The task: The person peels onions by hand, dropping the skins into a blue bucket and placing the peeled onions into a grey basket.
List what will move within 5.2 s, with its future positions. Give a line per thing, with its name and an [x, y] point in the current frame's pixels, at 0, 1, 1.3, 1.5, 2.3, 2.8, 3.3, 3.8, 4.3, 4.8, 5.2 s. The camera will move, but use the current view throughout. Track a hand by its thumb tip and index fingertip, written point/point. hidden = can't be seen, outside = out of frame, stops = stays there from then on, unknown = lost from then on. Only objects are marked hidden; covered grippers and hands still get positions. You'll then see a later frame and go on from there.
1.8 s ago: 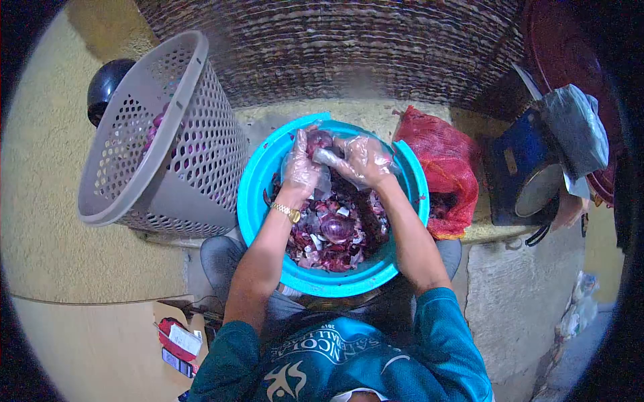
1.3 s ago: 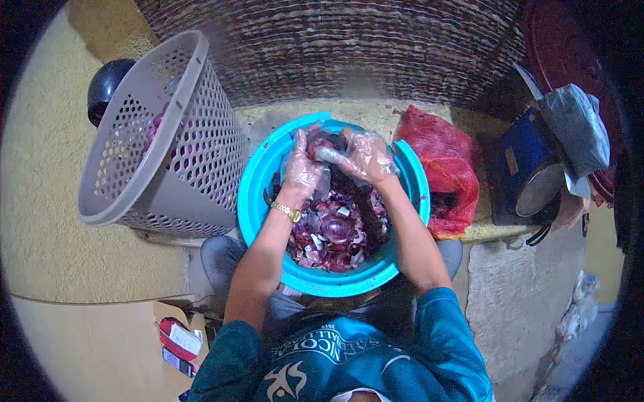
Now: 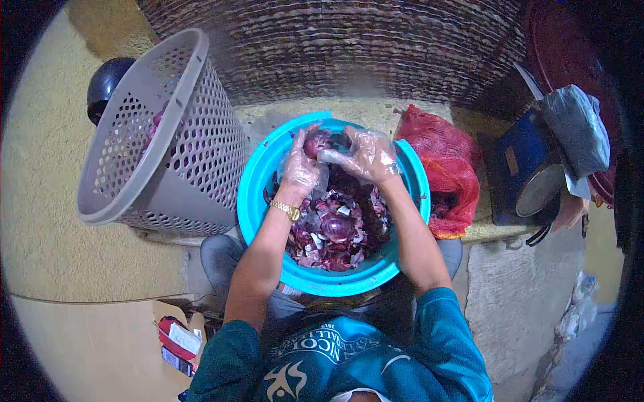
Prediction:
small knife with red handle: [341, 142] [349, 145] [341, 144] [340, 145] [341, 146] [345, 152] [341, 145] [345, 151] [345, 159] [342, 149] [338, 147]
right hand: [324, 157]/[349, 145] [334, 149]/[344, 145] [325, 159]/[346, 144] [326, 159]/[347, 146] [330, 154]/[349, 148] [330, 162]/[344, 158] [328, 158]/[348, 148] [334, 158]/[346, 156] [334, 169]/[343, 166] [328, 167]/[342, 146] [323, 163]/[346, 151]

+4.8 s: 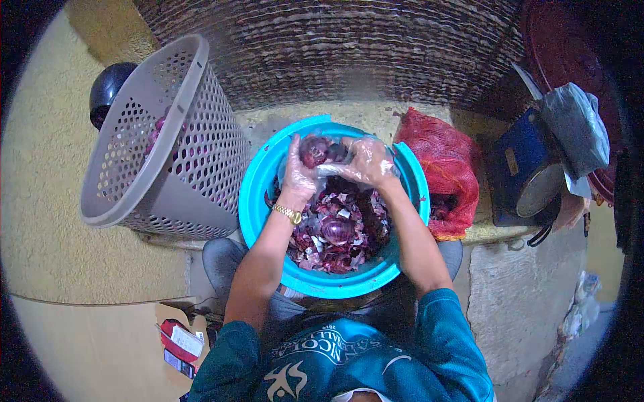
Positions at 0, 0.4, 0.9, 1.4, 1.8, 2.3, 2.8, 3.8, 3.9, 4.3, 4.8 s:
left hand: [299, 137]/[315, 135] [294, 136]/[317, 138] [295, 136]/[318, 135] [296, 137]/[316, 136] [294, 135]/[315, 136] [299, 135]/[319, 137] [309, 137]/[320, 140] [301, 137]/[320, 135] [305, 138]/[322, 135] [298, 134]/[320, 137] [294, 132]/[330, 144]
right hand: [327, 171]/[342, 150] [322, 166]/[345, 154] [324, 163]/[336, 150] [323, 164]/[337, 148] [326, 164]/[333, 149] [328, 167]/[338, 162] [326, 169]/[341, 171] [328, 164]/[343, 153] [330, 159]/[340, 152] [331, 173]/[336, 166] [335, 176]/[348, 160]

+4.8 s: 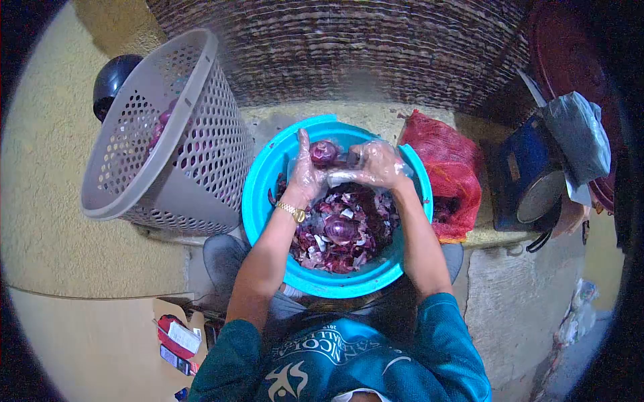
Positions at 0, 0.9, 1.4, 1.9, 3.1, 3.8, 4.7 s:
red onion: [323, 154] [306, 155] [315, 148] [300, 156] [313, 148] [314, 148] [319, 152]
small knife with red handle: [349, 159] [351, 144] [369, 118] [361, 134] [334, 148] [333, 149] [337, 156]
blue plastic bucket: [337, 207] [337, 207] [315, 196] [323, 197] [331, 198] stops
left hand: [301, 130]/[337, 143] [284, 134]/[311, 141] [281, 140]/[313, 137] [277, 135]/[308, 144] [293, 132]/[312, 136] [294, 132]/[312, 136] [299, 130]/[319, 137]
right hand: [341, 175]/[354, 160] [339, 153]/[355, 145] [351, 121]/[369, 121] [344, 131]/[352, 132] [317, 167]/[342, 150] [322, 164]/[343, 150] [326, 163]/[338, 163]

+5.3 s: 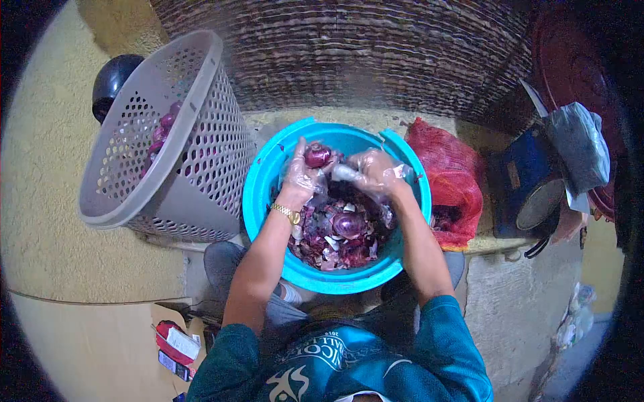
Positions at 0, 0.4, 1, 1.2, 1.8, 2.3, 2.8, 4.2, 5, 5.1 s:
red onion: [317, 156] [321, 157] [328, 161] [328, 161] [324, 164] [318, 160] [324, 159] [320, 150] [318, 143] [317, 140]
small knife with red handle: [348, 165] [347, 156] [346, 161] [346, 161] [344, 165] [347, 166] [343, 159] [341, 176] [354, 142] [352, 139]
left hand: [297, 138]/[317, 144] [303, 135]/[326, 145] [314, 138]/[334, 152] [315, 138]/[335, 152] [312, 138]/[333, 153] [299, 140]/[327, 153] [313, 141]/[329, 146] [305, 137]/[318, 133] [302, 137]/[312, 132] [302, 135]/[319, 135]
right hand: [338, 179]/[350, 174] [335, 176]/[355, 157] [332, 180]/[352, 160] [332, 180]/[350, 159] [329, 185]/[347, 173] [333, 179]/[341, 170] [330, 177]/[353, 161] [332, 187]/[344, 176] [355, 148]/[358, 140] [357, 145]/[360, 140]

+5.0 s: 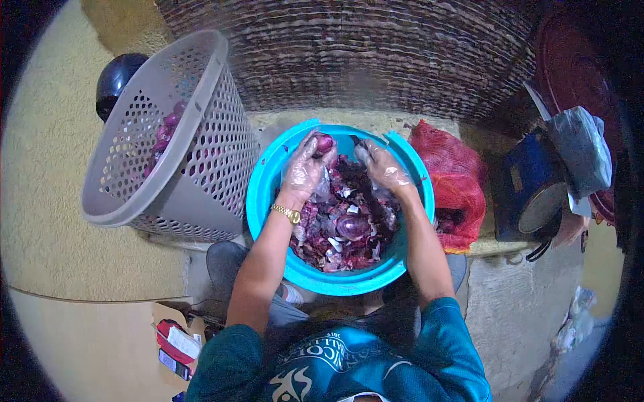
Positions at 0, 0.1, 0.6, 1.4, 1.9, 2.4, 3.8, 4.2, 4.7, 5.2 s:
small knife with red handle: [358, 144] [356, 141] [351, 146] [361, 144] [357, 144] [347, 153] [355, 147] [357, 151] [364, 141] [361, 126]
left hand: [307, 138]/[317, 133] [307, 137]/[323, 136] [301, 137]/[323, 141] [327, 154]/[323, 145] [313, 139]/[330, 138] [316, 143]/[335, 145] [335, 150]/[327, 133] [306, 136]/[318, 134] [312, 141]/[322, 141] [333, 158]/[329, 136]
right hand: [360, 150]/[362, 142] [361, 147]/[364, 142] [344, 155]/[351, 143] [344, 144]/[359, 143] [340, 150]/[351, 145] [336, 164]/[338, 148] [339, 146]/[339, 159] [355, 132]/[343, 153] [363, 129]/[359, 140] [358, 132]/[361, 132]

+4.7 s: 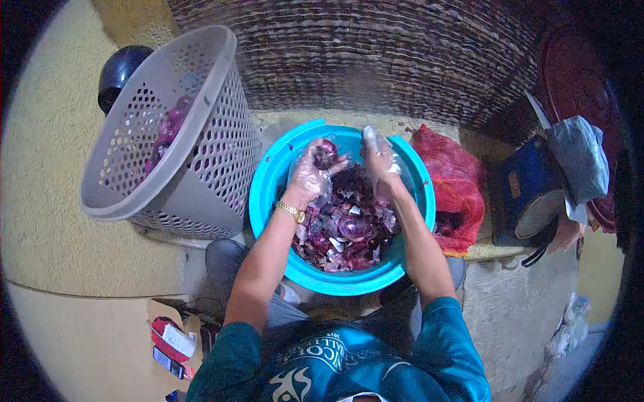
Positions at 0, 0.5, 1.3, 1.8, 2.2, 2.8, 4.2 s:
red onion: [324, 154] [328, 151] [335, 157] [334, 163] stops
small knife with red handle: [368, 143] [366, 128] [354, 158] [351, 163] stops
left hand: [317, 141]/[326, 141] [338, 159]/[334, 137] [319, 137]/[347, 147] [322, 140]/[341, 157] [324, 144]/[341, 157] [326, 147]/[340, 158] [324, 150]/[336, 158]
right hand: [368, 131]/[363, 141] [363, 134]/[366, 134] [342, 178]/[363, 158] [339, 182]/[360, 161] [341, 183]/[357, 161] [343, 180]/[359, 163] [342, 177]/[358, 165]

